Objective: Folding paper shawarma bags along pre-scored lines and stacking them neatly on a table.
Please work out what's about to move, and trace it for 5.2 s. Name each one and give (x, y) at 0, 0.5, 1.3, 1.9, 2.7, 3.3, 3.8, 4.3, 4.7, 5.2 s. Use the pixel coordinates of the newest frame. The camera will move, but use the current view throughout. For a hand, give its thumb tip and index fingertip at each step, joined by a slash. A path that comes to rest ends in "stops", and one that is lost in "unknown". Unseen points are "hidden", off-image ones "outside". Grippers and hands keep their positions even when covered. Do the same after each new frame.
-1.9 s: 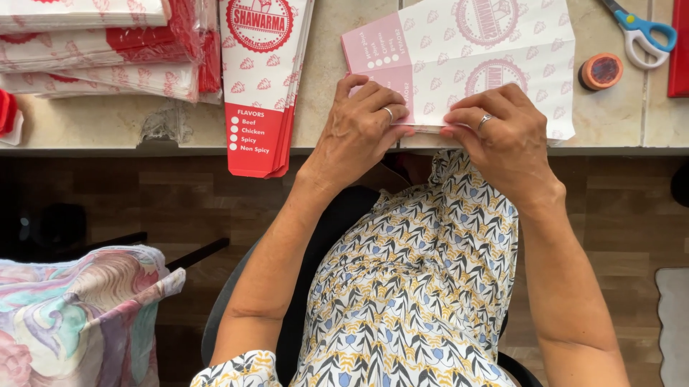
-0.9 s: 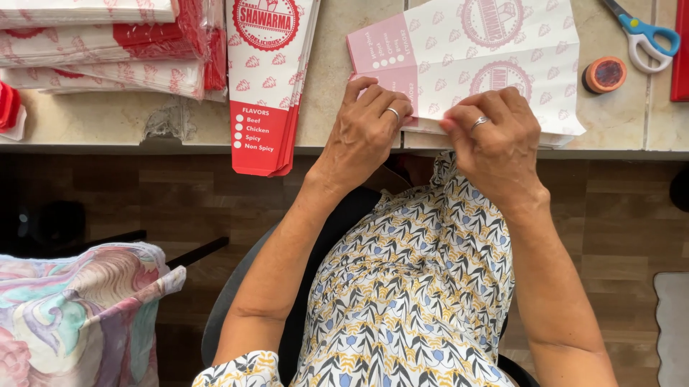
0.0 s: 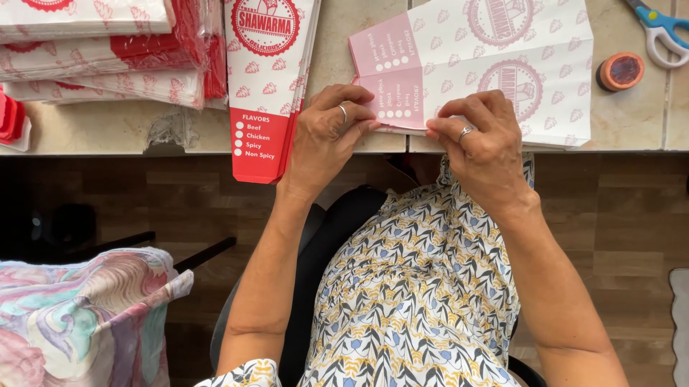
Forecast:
small orange tape roll: (621, 72) (621, 72) (621, 72) (621, 72) (621, 72) (621, 72) (621, 72) (621, 72) (626, 67) (566, 134)
left hand: (380, 122)/(371, 122) (380, 107)/(371, 115) (370, 106)/(363, 97) (381, 144)/(408, 116) (426, 191)/(448, 121) (419, 193)/(453, 122) (419, 184)/(453, 121) (419, 182)/(452, 120) (423, 181)/(453, 120) (425, 174)/(448, 119)
right hand: (429, 122)/(432, 126) (431, 117)/(435, 113) (431, 119)/(436, 115) (471, 118)/(482, 114) (480, 123)/(501, 120) (501, 122)/(513, 116) (525, 125)/(546, 120) (554, 124)/(576, 107) (603, 70)/(626, 56) (546, 141)/(563, 123)

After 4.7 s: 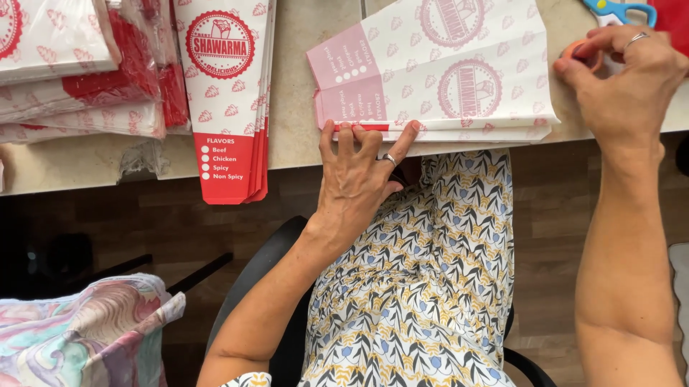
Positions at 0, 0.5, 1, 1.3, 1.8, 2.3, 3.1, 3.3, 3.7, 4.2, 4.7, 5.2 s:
red and white paper shawarma bag: (439, 61) (436, 64) (436, 64) (433, 62) (428, 64) (428, 63) (430, 67) (432, 65) (426, 69) (421, 67) (427, 52) (430, 60)
small orange tape roll: (581, 57) (524, 130) (551, 124) (431, 131) (389, 127) (372, 131) hidden hidden hidden (285, 120) stops
left hand: (398, 186)/(415, 126) (398, 179)/(409, 125) (403, 180)/(412, 124) (410, 174)/(408, 123) (390, 144)/(365, 113) (395, 155)/(375, 118) (343, 133)/(346, 104) (354, 127)/(357, 105) (302, 117)/(294, 89) (363, 149)/(373, 135) (396, 154)/(389, 137) (415, 151)/(397, 117)
right hand: (561, 61)/(581, 47) (508, 138)/(521, 119) (535, 127)/(550, 112) (415, 139)/(423, 123) (382, 141)/(395, 108) (378, 158)/(400, 109) (419, 131)/(417, 128) (423, 127)/(417, 125) (413, 124)/(417, 126) (412, 119)/(414, 125) (413, 103)/(412, 112) outside

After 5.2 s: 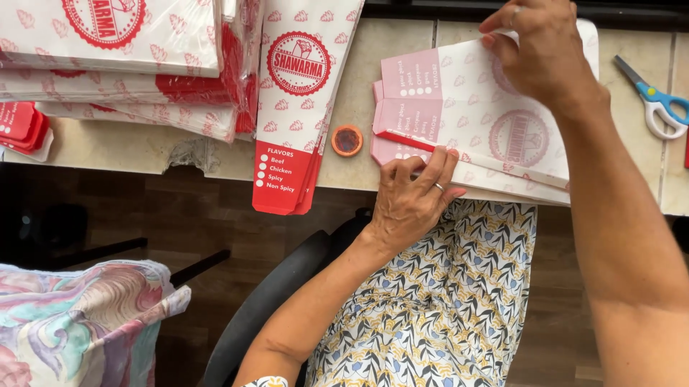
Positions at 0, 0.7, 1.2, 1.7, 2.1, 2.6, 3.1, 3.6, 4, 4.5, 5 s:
red and white paper shawarma bag: (491, 108) (493, 130) (499, 132) (499, 131) (502, 133) (502, 137) (500, 137) (498, 136) (498, 134) (519, 134) (513, 130)
small orange tape roll: (347, 140) (347, 140) (347, 140) (347, 140) (347, 140) (347, 140) (347, 140) (347, 140) (347, 140) (396, 119) (387, 106)
left hand: (467, 189)/(454, 154) (465, 188)/(455, 154) (424, 144)/(423, 143) (408, 132)/(410, 143) (406, 132)/(412, 145) (416, 134)/(417, 147) (419, 140)/(446, 142) (459, 177)/(454, 153) (468, 215)/(484, 155) (437, 170)/(456, 168) (438, 173)/(485, 159)
right hand: (484, 38)/(484, 27) (473, 148)/(473, 153) (471, 149)/(473, 158) (523, 172)/(528, 168) (555, 174)/(561, 179) (565, 173)/(566, 179) (566, 182)/(568, 187) (546, 193)/(549, 186) (526, 175)/(546, 166) (404, 133)/(386, 114) (384, 112)/(373, 103)

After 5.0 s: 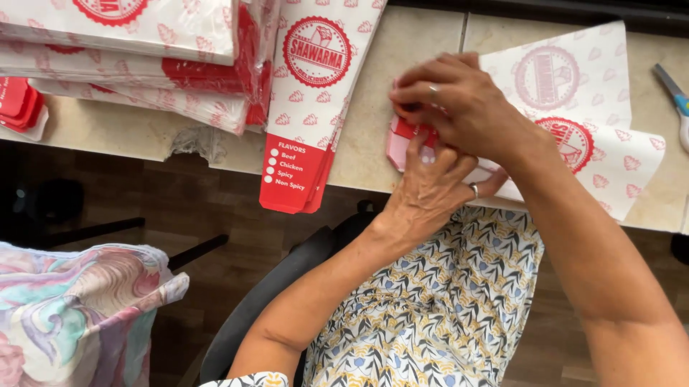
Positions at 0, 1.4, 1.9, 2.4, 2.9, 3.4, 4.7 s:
red and white paper shawarma bag: (540, 140) (518, 147) (518, 139) (521, 142) (515, 133) (317, 118) (316, 103)
small orange tape roll: (409, 105) (448, 116) (672, 135) (606, 205) (677, 181) (675, 181) hidden
left hand: (454, 178)/(508, 169) (438, 173)/(509, 167) (431, 170)/(510, 168) (489, 183)/(507, 162) (469, 147)/(514, 150) (299, 143)/(276, 138) (345, 159)/(279, 139)
right hand: (405, 112)/(394, 101) (437, 121)/(427, 108) (661, 140)/(676, 113) (591, 211)/(603, 190) (658, 175)/outside (657, 178)/outside unknown

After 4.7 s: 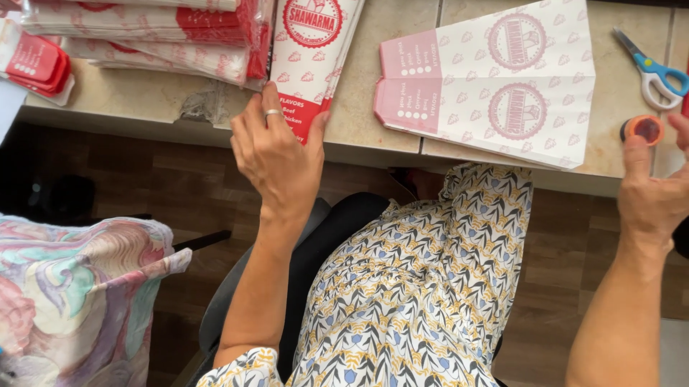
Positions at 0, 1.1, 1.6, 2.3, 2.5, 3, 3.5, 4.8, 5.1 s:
left hand: (332, 111)/(272, 88) (438, 126)/(429, 126) (441, 132)/(430, 126) (441, 132)/(430, 125) (443, 132)/(431, 125) (442, 135)/(431, 125) (442, 134)/(432, 125) stops

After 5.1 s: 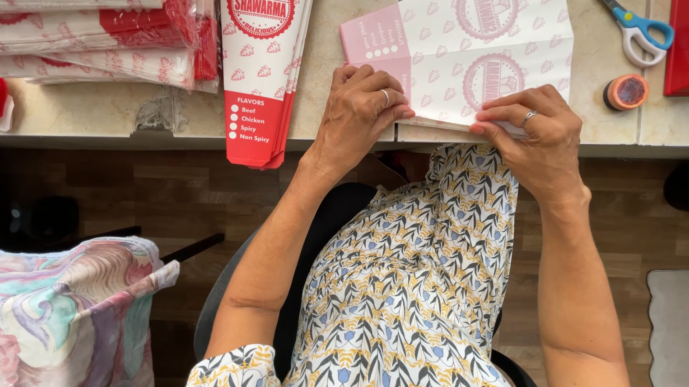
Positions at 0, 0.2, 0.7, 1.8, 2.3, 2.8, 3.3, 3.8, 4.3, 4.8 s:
left hand: (416, 111)/(407, 107) (417, 116)/(404, 106) (421, 103)/(401, 106) (371, 98)/(364, 103) (364, 105)/(355, 105) (367, 94)/(354, 101) (364, 94)/(354, 96) (361, 95)/(383, 95) (373, 130)/(390, 103) (417, 160)/(422, 107)
right hand: (472, 120)/(479, 114) (474, 112)/(483, 112) (453, 123)/(467, 111) (411, 108)/(418, 110) (412, 107)/(419, 113) (419, 105)/(425, 104) (419, 109)/(426, 103) (418, 110)/(428, 102) (434, 109)/(451, 104) (450, 110)/(459, 106)

